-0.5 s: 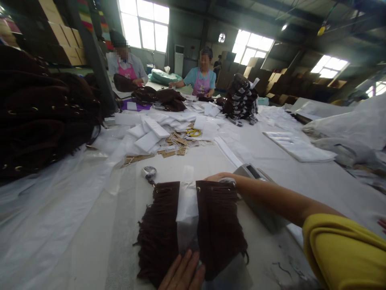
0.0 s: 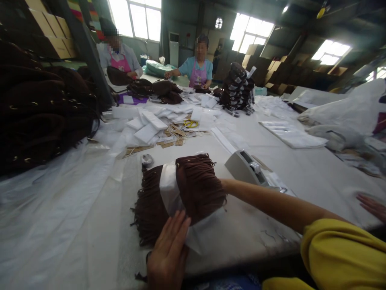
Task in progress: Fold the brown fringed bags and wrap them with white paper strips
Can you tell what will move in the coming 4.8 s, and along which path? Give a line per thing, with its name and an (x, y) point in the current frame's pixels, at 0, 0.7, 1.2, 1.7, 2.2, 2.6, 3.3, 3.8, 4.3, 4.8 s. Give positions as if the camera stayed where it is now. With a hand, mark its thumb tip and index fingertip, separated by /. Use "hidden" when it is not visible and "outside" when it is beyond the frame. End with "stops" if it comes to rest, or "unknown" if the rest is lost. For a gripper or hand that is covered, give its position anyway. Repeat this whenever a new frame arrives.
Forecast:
folded brown fringed bag: (178, 197) (182, 197) (188, 199) (188, 200) (186, 197) (188, 198) (191, 198) (192, 201) (191, 203) (188, 206)
wide white paper strip: (172, 197) (193, 205) (196, 228) (195, 210) (192, 216) (197, 228) (206, 244) (209, 253) (214, 271) (212, 235)
left hand: (180, 237)/(188, 221) (188, 220)/(188, 202) (195, 236)/(199, 227) (199, 248)/(213, 233) (196, 245)/(203, 228) (189, 251)/(202, 237) (197, 233)/(206, 220) (196, 240)/(204, 227) (197, 242)/(201, 232) (192, 251)/(199, 235)

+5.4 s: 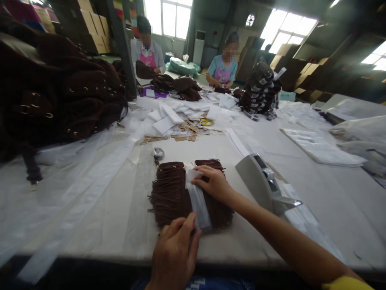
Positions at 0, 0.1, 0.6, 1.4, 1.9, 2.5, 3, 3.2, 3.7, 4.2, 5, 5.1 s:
small piece of clear tape: hidden hidden hidden hidden hidden (309, 199) (302, 213) (275, 198) (189, 168) (186, 171) hidden hidden
left hand: (196, 231)/(196, 214) (196, 228)/(195, 210) (194, 215)/(192, 201) (192, 217)/(196, 183) (191, 210)/(194, 184) (193, 210)/(193, 184) (194, 213)/(194, 184) (193, 211)/(196, 184) (196, 216)/(197, 184) (196, 220)/(199, 185) (195, 214)/(201, 193) (194, 218)/(202, 203)
right hand: (193, 181)/(192, 174) (192, 180)/(192, 173) (193, 174)/(197, 174) (200, 166)/(201, 160) (295, 189)/(286, 191) (323, 203)/(311, 202) (307, 215)/(301, 215) (281, 203)/(272, 201) (192, 170)/(192, 172) (190, 173)/(188, 169) (203, 177)/(198, 162) (207, 182)/(200, 169)

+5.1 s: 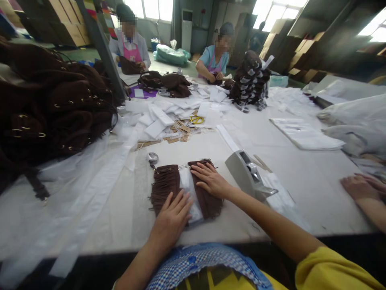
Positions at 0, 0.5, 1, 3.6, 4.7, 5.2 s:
brown fringed bag with long strap: hidden hidden hidden hidden (13, 91) outside
left hand: (187, 214)/(193, 201) (185, 238)/(193, 228) (190, 211)/(193, 197) (190, 173)/(193, 168) (19, 100)/(7, 95) outside
right hand: (197, 182)/(191, 171) (206, 211)/(197, 197) (197, 207)/(191, 191) unknown

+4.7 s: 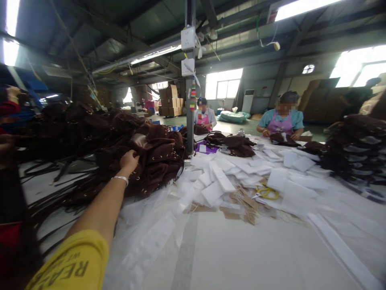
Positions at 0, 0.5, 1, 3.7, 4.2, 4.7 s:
brown fringed bag with long strap: (140, 151) (145, 130) outside hidden (292, 245) (286, 259)
left hand: (140, 156)/(137, 153) (149, 115)/(146, 113) outside/(309, 269) unknown

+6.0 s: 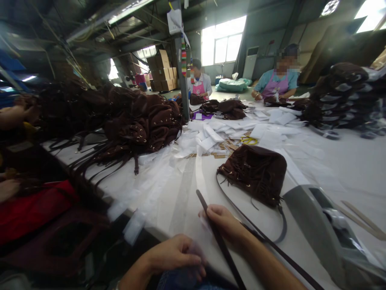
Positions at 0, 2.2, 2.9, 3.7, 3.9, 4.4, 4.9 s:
long translucent white sleeve strip: (201, 209) hidden (154, 240) (156, 235) (157, 235) (161, 245) (160, 240)
left hand: (202, 260)/(205, 266) (41, 264)/(50, 254) (149, 226)/(159, 224) (154, 224)/(152, 222) (157, 227)/(154, 224) (172, 244)/(175, 240) (164, 233)/(162, 233)
right hand: (207, 209)/(202, 217) (197, 211)/(193, 213) (159, 245)/(158, 254) (175, 265)/(174, 284) (176, 263)/(173, 279) (179, 255)/(172, 254) (182, 263)/(179, 281)

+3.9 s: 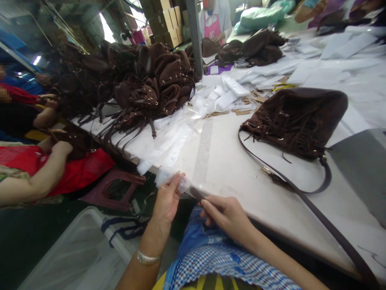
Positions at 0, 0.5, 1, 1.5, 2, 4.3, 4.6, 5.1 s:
brown fringed bag with long strap: (297, 122) (300, 123) (300, 123) (300, 122) (299, 124) (324, 124) (321, 123) (309, 126)
long translucent white sleeve strip: (183, 182) (187, 188) (186, 185) (188, 188) (184, 184) (194, 180) (194, 189) (196, 187)
left hand: (181, 175)/(178, 174) (198, 188)/(200, 186) (189, 180)/(186, 181) (202, 189)/(201, 187) (203, 191)/(205, 191) (207, 177)/(201, 174) (214, 178)/(210, 182) (216, 173)/(211, 178)
right hand: (203, 202)/(201, 212) (206, 196)/(199, 196) (208, 202)/(207, 214) (208, 198)/(205, 207) (222, 200)/(210, 174) (222, 191)/(206, 173) (221, 194)/(204, 173) (225, 192)/(209, 174)

